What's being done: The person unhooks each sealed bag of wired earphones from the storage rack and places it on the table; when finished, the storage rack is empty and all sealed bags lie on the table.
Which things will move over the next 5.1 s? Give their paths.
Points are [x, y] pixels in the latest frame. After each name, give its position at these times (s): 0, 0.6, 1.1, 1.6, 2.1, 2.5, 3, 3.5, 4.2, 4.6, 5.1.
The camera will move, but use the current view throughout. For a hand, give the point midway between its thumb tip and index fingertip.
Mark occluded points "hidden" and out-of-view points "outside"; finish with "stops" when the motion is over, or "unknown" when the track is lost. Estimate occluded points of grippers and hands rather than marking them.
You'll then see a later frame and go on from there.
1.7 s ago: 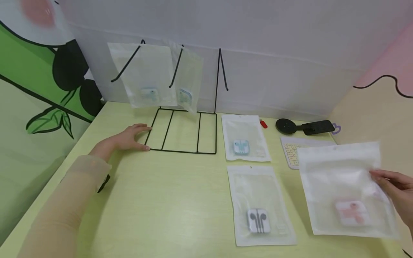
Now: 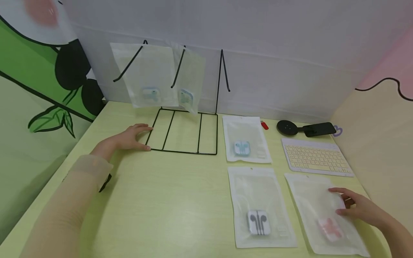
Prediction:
right hand: [324, 200] [328, 190] [314, 169] [284, 147] [248, 130] [228, 114] [209, 106] [198, 96] [191, 89] [192, 89] [195, 90]

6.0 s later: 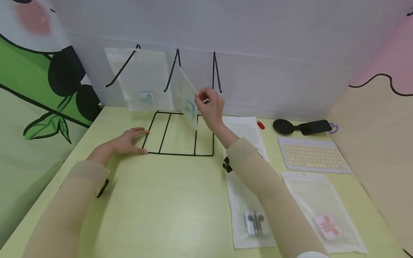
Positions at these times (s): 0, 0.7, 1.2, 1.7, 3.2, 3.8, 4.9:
glossy sealed bag with blue earphones: [186, 93] [189, 95] [190, 96] [189, 98] [189, 112] [189, 121] [186, 123]
right hand: [193, 96] [198, 98] [199, 100] [201, 103] [203, 115] [203, 119] [198, 120]

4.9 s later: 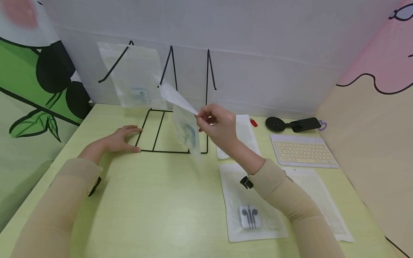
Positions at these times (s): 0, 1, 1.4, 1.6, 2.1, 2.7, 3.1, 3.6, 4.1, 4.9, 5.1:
glossy sealed bag with blue earphones: [183, 120] [181, 122] [190, 125] [199, 126] [214, 135] [218, 153] [219, 162] [211, 175] [198, 188] [191, 199] [191, 199]
right hand: [194, 117] [194, 121] [203, 122] [211, 121] [228, 126] [238, 141] [237, 151] [223, 161] [208, 173] [203, 189] [204, 191]

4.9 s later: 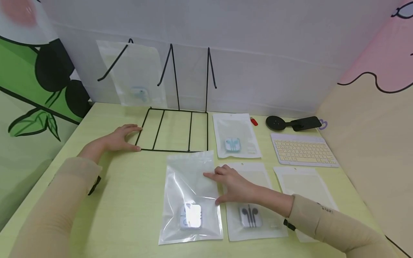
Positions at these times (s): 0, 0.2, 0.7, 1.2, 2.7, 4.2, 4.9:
right hand: [203, 189] [204, 190] [203, 193] [205, 155] [199, 143] stops

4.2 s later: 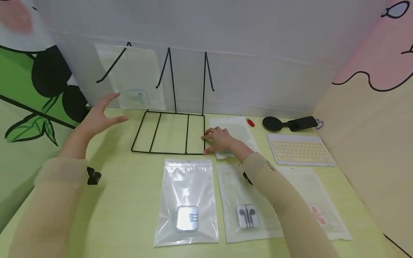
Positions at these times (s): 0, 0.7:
left hand: [119, 105] [108, 75]

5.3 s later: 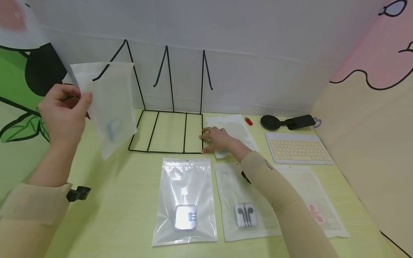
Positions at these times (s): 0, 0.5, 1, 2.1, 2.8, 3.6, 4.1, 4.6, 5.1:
frosted sealed bag with blue earphones: [109, 105] [101, 113] [96, 122] [92, 137] [103, 157] [106, 169] [110, 176] [115, 185] [116, 194]
left hand: [82, 95] [74, 102] [67, 109] [56, 127] [72, 142] [84, 150] [88, 158] [95, 170] [97, 176]

